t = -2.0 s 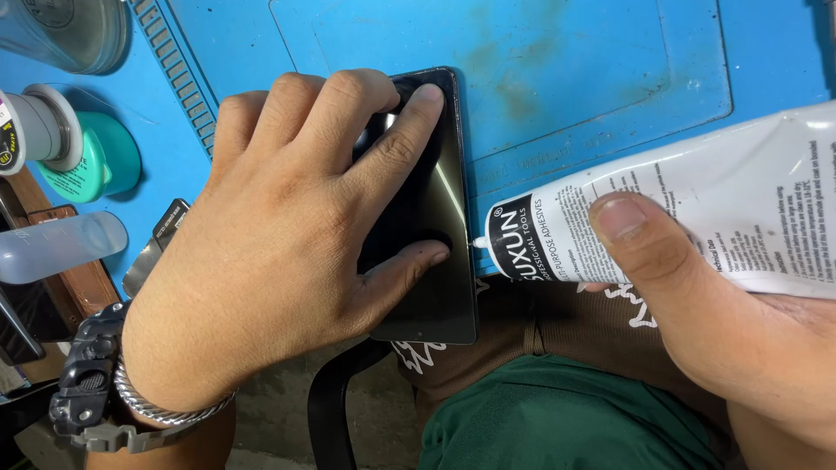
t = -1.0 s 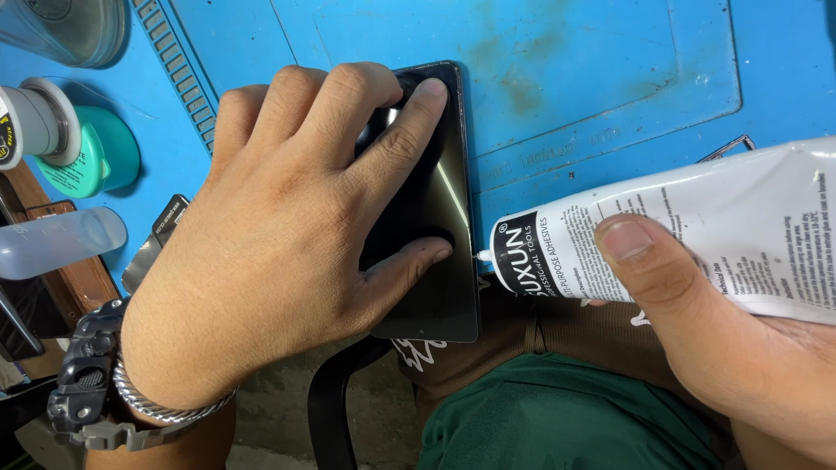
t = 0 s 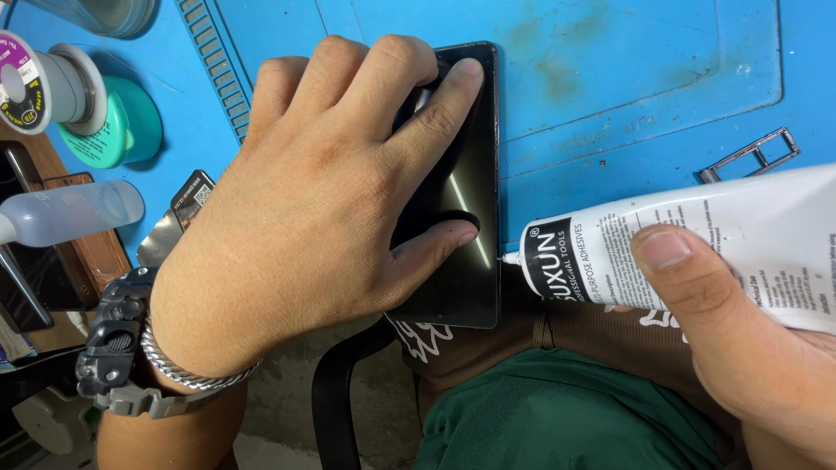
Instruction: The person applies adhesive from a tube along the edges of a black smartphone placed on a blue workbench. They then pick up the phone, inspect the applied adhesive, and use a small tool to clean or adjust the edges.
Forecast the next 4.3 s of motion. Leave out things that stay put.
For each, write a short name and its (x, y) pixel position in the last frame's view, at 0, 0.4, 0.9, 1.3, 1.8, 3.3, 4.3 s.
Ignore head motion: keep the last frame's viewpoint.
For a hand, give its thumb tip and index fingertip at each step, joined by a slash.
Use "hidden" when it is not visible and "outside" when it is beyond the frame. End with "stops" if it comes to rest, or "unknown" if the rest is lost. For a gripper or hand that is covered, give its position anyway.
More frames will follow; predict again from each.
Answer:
black smartphone: (434, 187) (434, 187) (430, 189) (426, 191) (420, 190) (426, 198) (454, 211)
white SUXUN adhesive tube: (718, 251) (712, 263) (719, 270) (715, 286) (733, 292) (720, 332) (719, 347)
left hand: (463, 243)/(468, 69) (467, 246)/(465, 68) (466, 242)/(459, 69) (466, 237)/(455, 75) (463, 239)/(452, 71) (457, 249)/(457, 75) (478, 286)/(499, 281)
right hand: (644, 233)/(665, 181) (654, 242)/(651, 193) (666, 254)/(636, 244) (684, 267)/(691, 313) (687, 276)/(665, 281) (641, 317)/(695, 278) (671, 343)/(679, 316)

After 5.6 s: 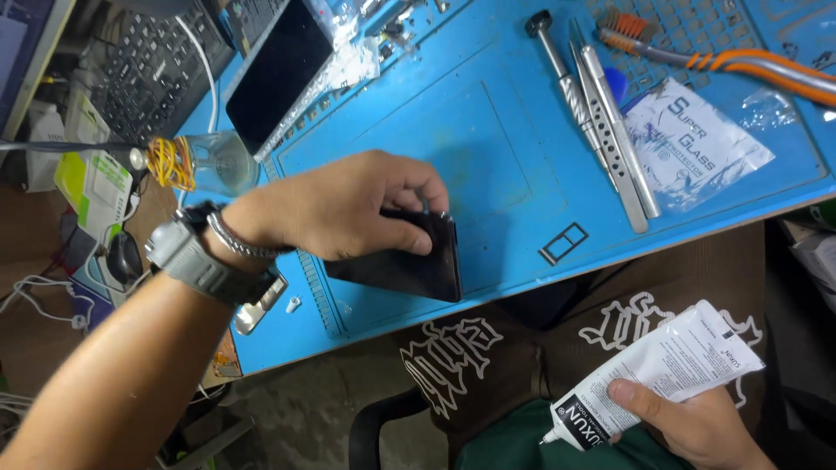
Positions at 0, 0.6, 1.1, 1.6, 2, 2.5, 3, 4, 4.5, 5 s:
black smartphone: (396, 256) (404, 259) (410, 255) (413, 253) (416, 251) (413, 254) stops
white SUXUN adhesive tube: (656, 372) (643, 362) (649, 364) (655, 365) (719, 391) (667, 203) (623, 177) (590, 183) stops
left hand: (429, 245)/(444, 221) (436, 262)/(428, 204) (442, 264)/(435, 204) (448, 265)/(428, 187) (448, 261)/(443, 224) (438, 279)/(439, 225) stops
right hand: (607, 387)/(598, 416) (599, 377)/(586, 374) (605, 380)/(591, 379) (614, 378)/(599, 375) (705, 388)/(653, 364) (623, 203)/(632, 160) (596, 159)/(593, 191) (553, 171)/(551, 223) (555, 173)/(555, 228) (550, 171)/(545, 208)

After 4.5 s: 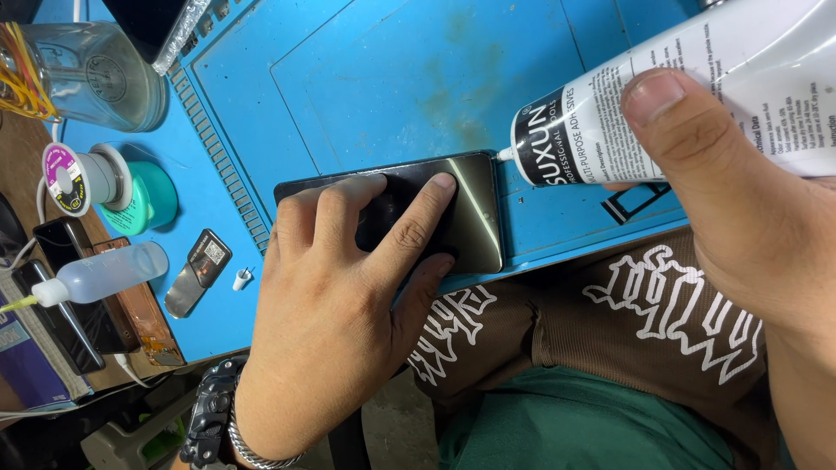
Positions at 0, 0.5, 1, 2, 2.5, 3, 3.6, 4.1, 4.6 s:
white SUXUN adhesive tube: (699, 102) (698, 106) (697, 108) (694, 114) (697, 111) (698, 108) (697, 117) (696, 124) (694, 130)
right hand: (647, 82)/(614, 175) (640, 78)/(603, 145) (635, 84)/(612, 142) (636, 83)/(634, 47) (639, 84)/(634, 44) (641, 92)/(652, 46) (635, 103)/(654, 35) (632, 105)/(632, 67) (621, 107)/(653, 133)

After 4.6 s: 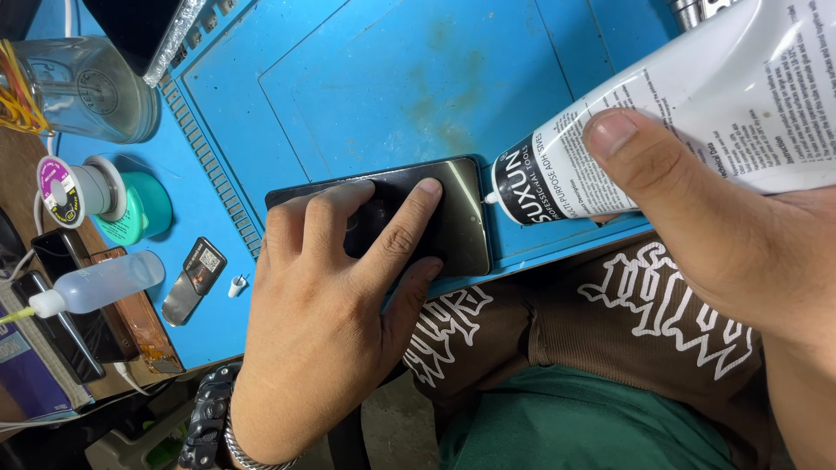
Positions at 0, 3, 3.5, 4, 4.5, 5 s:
black smartphone: (381, 228) (394, 244) (414, 343) outside (580, 432) (556, 429)
white SUXUN adhesive tube: (674, 131) hidden hidden outside outside outside
left hand: (430, 259)/(428, 186) (419, 279)/(386, 171) (408, 379)/(409, 327) outside/(559, 446) (573, 455)/(574, 421) (542, 457)/(550, 417)

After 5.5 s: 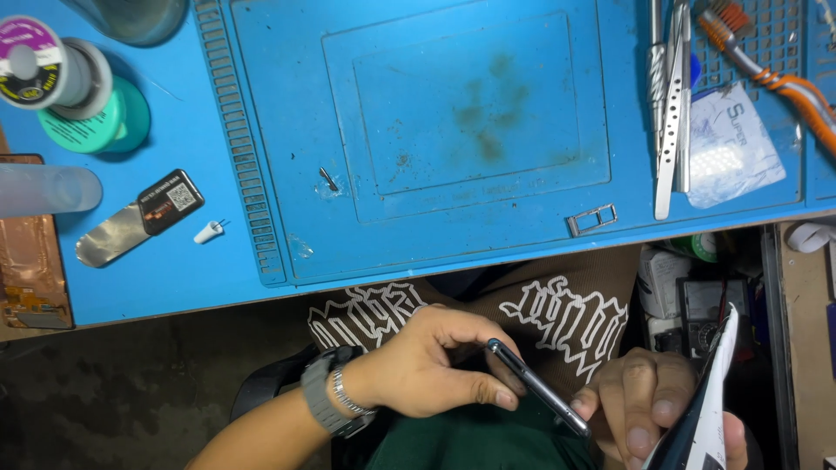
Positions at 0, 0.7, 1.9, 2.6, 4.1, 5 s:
black smartphone: (530, 385) (427, 253) (412, 201) (432, 197) (423, 193) (422, 193)
white SUXUN adhesive tube: (701, 407) (657, 343) (657, 325) (679, 327) (641, 92) (647, 91)
left hand: (509, 404)/(517, 371) (434, 254)/(430, 189) (430, 158)/(383, 128) (432, 230)/(472, 136) (399, 291)/(464, 133) (394, 290)/(464, 131)
right hand: (729, 416)/(666, 418) (662, 343)/(611, 343) (667, 322)/(630, 325) (667, 317)/(625, 290) (615, 54)/(612, 59) (611, 61)/(633, 63)

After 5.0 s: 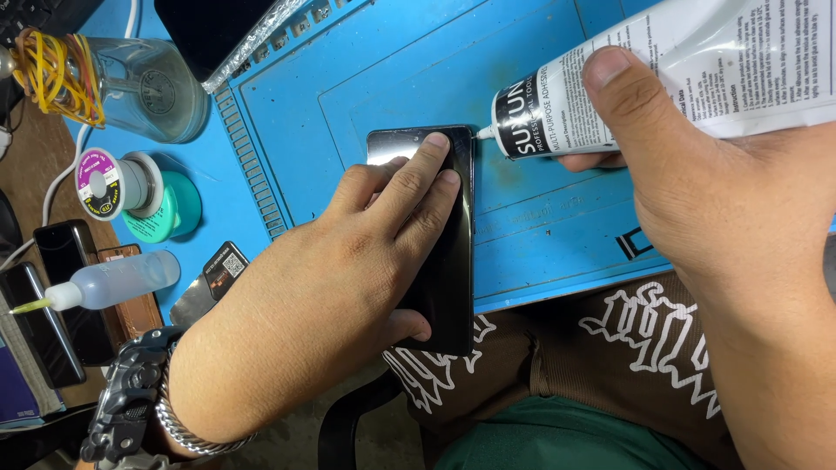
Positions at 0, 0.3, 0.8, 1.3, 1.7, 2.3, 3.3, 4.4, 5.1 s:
white SUXUN adhesive tube: (673, 78) (677, 80) (678, 84) (681, 85) (697, 79) (714, 78) (702, 88) (696, 104) (701, 131)
right hand: (610, 54)/(648, 44) (612, 52)/(632, 74) (610, 60)/(642, 60) (603, 61)/(631, 70) (601, 73)/(664, 42) (596, 81)/(655, 48) (598, 81)/(645, 65) (594, 99)/(627, 105) (599, 124)/(635, 116)

